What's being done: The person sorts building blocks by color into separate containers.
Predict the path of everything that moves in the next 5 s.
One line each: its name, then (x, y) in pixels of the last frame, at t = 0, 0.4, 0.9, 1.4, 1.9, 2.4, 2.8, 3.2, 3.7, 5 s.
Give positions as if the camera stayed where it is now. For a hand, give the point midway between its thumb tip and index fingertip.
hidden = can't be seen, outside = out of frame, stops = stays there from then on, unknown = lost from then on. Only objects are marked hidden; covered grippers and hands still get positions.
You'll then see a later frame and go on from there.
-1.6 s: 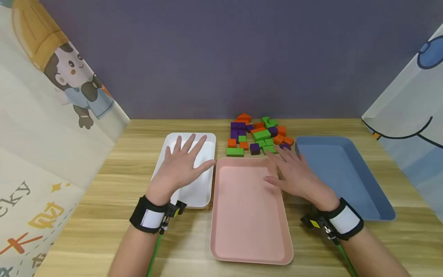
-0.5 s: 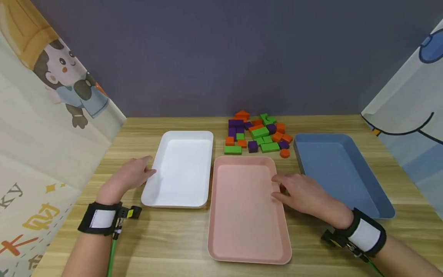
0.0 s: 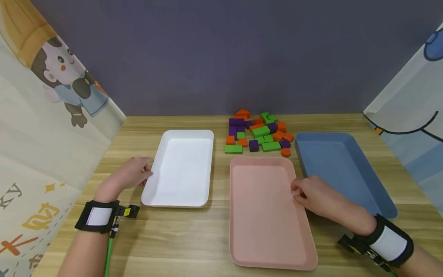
white tray: (180, 168) (182, 167) (188, 170) (190, 172) (189, 173) (188, 174) (189, 174) (189, 174) (191, 178) (202, 192)
pink tray: (269, 212) (284, 214) (302, 215) (305, 214) (298, 209) stops
blue tray: (343, 174) (349, 171) (357, 166) stops
orange square block: (289, 137) (289, 137) (289, 137) (289, 137) (289, 137) (288, 135) (287, 135) (288, 135) (274, 131) (223, 228)
left hand: (154, 169) (156, 170) (162, 173) (163, 167) (165, 167) (166, 167) (166, 166) (166, 167) (168, 169) (178, 180)
right hand: (295, 196) (309, 200) (327, 203) (330, 199) (303, 136) (288, 137) (290, 138) (290, 138) (273, 132) (223, 228)

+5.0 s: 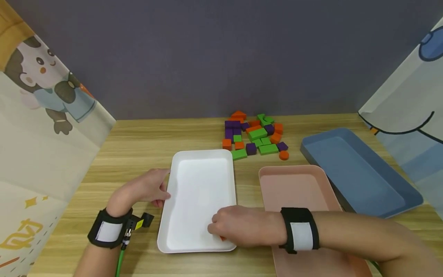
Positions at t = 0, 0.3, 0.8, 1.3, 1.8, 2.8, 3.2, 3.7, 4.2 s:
orange round block: (284, 155) (284, 155) (284, 155) (284, 155) (283, 154) (281, 146) (248, 160) (208, 218) hidden
right hand: (223, 238) (221, 239) (222, 208) (267, 144) (284, 156) (280, 151) (248, 165) (209, 220) (209, 238)

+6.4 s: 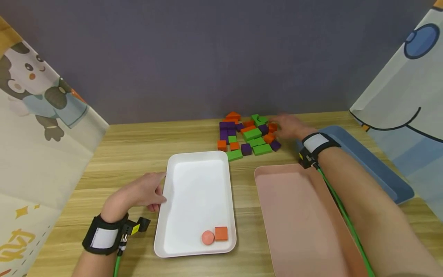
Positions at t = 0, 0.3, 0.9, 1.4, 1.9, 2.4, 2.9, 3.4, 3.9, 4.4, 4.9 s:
orange cube block: (273, 127) (273, 128) (275, 123) (225, 153) (206, 203) (213, 222) (217, 226) (217, 219) stops
right hand: (274, 127) (276, 130) (274, 126) (227, 156) (206, 205) (212, 223) (215, 224) (223, 169) (258, 138) (267, 141) (269, 141)

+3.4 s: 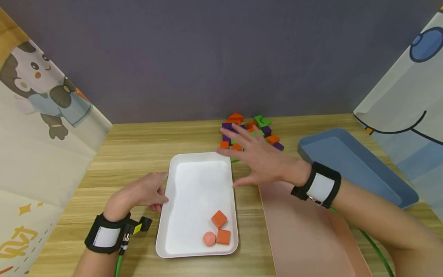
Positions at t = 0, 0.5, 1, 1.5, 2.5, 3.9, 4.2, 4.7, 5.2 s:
small orange block: (271, 140) (271, 140) (270, 141) (272, 141) (201, 198) (203, 225) stops
right hand: (226, 170) (261, 140) (269, 142) (272, 143) (202, 199) (203, 217) (214, 172) (265, 131) (273, 141)

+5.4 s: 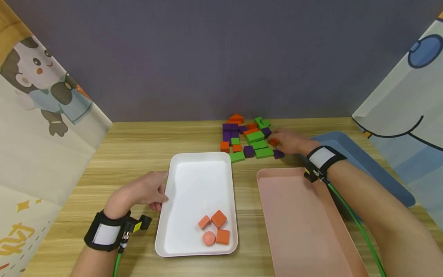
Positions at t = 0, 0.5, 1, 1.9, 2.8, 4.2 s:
orange square block: (273, 142) (275, 142) (241, 149) (218, 193) (224, 207) (226, 211)
right hand: (273, 145) (275, 145) (240, 155) (217, 196) (224, 212) (204, 184)

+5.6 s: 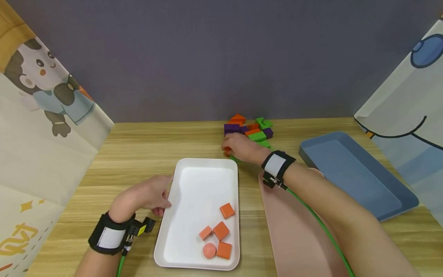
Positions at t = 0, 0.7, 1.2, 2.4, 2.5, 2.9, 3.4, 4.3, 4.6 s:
orange cube block: (228, 151) (204, 176) (203, 206) (210, 210) stops
right hand: (226, 153) (202, 179) (203, 205) (205, 208) (202, 197) (213, 149) (230, 148) (240, 151) (239, 151)

